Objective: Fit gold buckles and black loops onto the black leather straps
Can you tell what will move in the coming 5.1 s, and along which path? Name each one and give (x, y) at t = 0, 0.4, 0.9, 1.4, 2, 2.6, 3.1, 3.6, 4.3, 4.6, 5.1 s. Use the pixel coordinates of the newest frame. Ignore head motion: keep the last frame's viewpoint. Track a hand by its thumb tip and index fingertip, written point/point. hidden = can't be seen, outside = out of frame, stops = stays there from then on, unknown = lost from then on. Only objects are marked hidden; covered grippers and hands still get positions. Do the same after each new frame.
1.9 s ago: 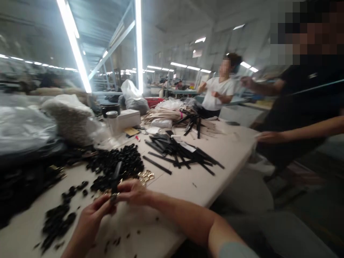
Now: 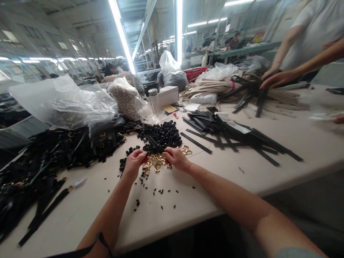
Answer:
black leather strap with gold buckle: (154, 145) (154, 144) (153, 147) (155, 151) (156, 155) (156, 158) (154, 154) stops
small black loop: (147, 154) (154, 154) (157, 154) (160, 156) (161, 161) (161, 164) (158, 159) (159, 157) (159, 158) stops
left hand: (146, 153)/(145, 155) (152, 153)/(151, 155) (155, 156)/(153, 154) (159, 160)/(157, 157) (161, 163)/(160, 161) (161, 165)/(159, 166) (156, 159)/(156, 157) (158, 158)/(155, 156) (159, 161)/(157, 160) stops
right hand: (162, 155)/(167, 159) (161, 156)/(165, 160) (161, 158)/(164, 162) (163, 160)/(164, 163) (165, 164)/(166, 167) (164, 168)/(164, 171) (161, 162)/(163, 166) (162, 160)/(165, 164) (161, 162)/(164, 165) (163, 163)/(162, 164) (163, 166)/(159, 165)

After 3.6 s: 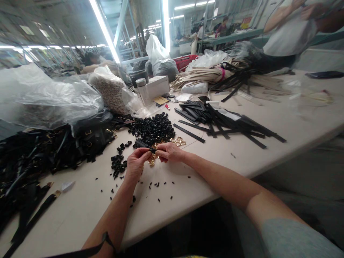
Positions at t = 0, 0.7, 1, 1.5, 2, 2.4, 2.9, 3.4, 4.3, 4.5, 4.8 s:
black leather strap with gold buckle: (146, 146) (146, 148) (146, 146) (147, 146) (146, 145) (146, 146) (140, 145) (138, 146) (87, 144) (73, 144) hidden
black leather strap: (189, 133) (189, 133) (189, 133) (189, 133) (189, 133) (189, 133) (189, 133) (189, 133) (189, 133) (189, 133) (180, 128)
left hand: (151, 152)/(149, 150) (153, 155)/(151, 153) (154, 155)/(151, 153) (154, 155)/(153, 152) (155, 156)/(154, 153) (140, 146)/(141, 147) (147, 149)/(145, 150) (151, 151)/(151, 154) unknown
right hand: (156, 153)/(160, 157) (156, 155)/(159, 158) (158, 156)/(156, 157) (158, 159)/(153, 158) (154, 152)/(154, 156) (153, 154)/(155, 156) (153, 155)/(155, 157) (152, 155)/(155, 159) (187, 119)/(187, 122) (186, 124)/(186, 125) (184, 130)/(185, 131)

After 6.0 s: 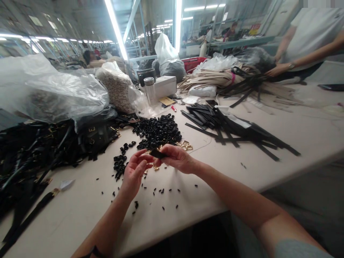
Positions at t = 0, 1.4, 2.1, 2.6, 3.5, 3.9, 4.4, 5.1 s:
black leather strap: (158, 154) (164, 167) (168, 166) (158, 164) (134, 172) (155, 169) (161, 163) (164, 168)
small black loop: hidden hidden hidden hidden (117, 160) (138, 156) (149, 163) (151, 171)
left hand: (148, 161)/(146, 152) (153, 165)/(153, 169) (153, 169)/(154, 171) (148, 161)/(151, 166) (114, 163)/(120, 158) (137, 156)/(136, 156) (148, 160)/(147, 160) (150, 166)/(150, 166)
right hand: (161, 162)/(160, 160) (158, 169)/(156, 165) (160, 163)/(161, 164) (157, 165)/(156, 161) (162, 159)/(163, 159) (159, 161)/(160, 161) (156, 163)/(159, 163) (156, 171)/(159, 170)

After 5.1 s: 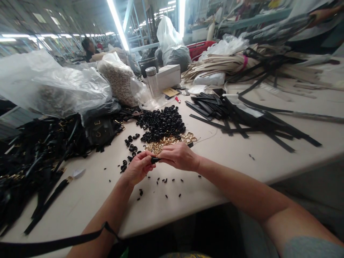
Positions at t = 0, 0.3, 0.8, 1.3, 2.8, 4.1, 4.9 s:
black leather strap: (164, 157) (163, 158) (166, 153) (153, 155) (167, 146) (167, 144) (166, 147)
left hand: (152, 156)/(153, 156) (152, 155)/(152, 156) (155, 157)/(153, 154) (157, 156)/(155, 155) (160, 161)/(160, 157) (158, 155)/(159, 155) (158, 154)/(156, 149)
right hand: (158, 161)/(161, 160) (157, 161)/(159, 159) (159, 156)/(161, 156) (161, 153)/(168, 156) (166, 146)/(168, 148) (166, 145)/(169, 148) (158, 155)/(161, 154)

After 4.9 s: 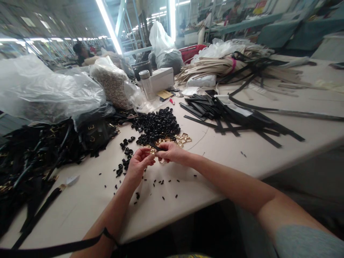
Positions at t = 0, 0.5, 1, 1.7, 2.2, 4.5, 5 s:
black leather strap: (161, 148) (169, 161) (173, 159) (160, 149) (157, 155) hidden hidden
left hand: (154, 156)/(151, 151) (151, 154)/(151, 154) (147, 153)/(146, 153) (151, 158)/(150, 159) (146, 154)/(145, 156) unknown
right hand: (153, 156)/(156, 156) (151, 155)/(153, 157) (156, 146)/(156, 151) (157, 151)/(158, 155) (156, 157)/(156, 162) unknown

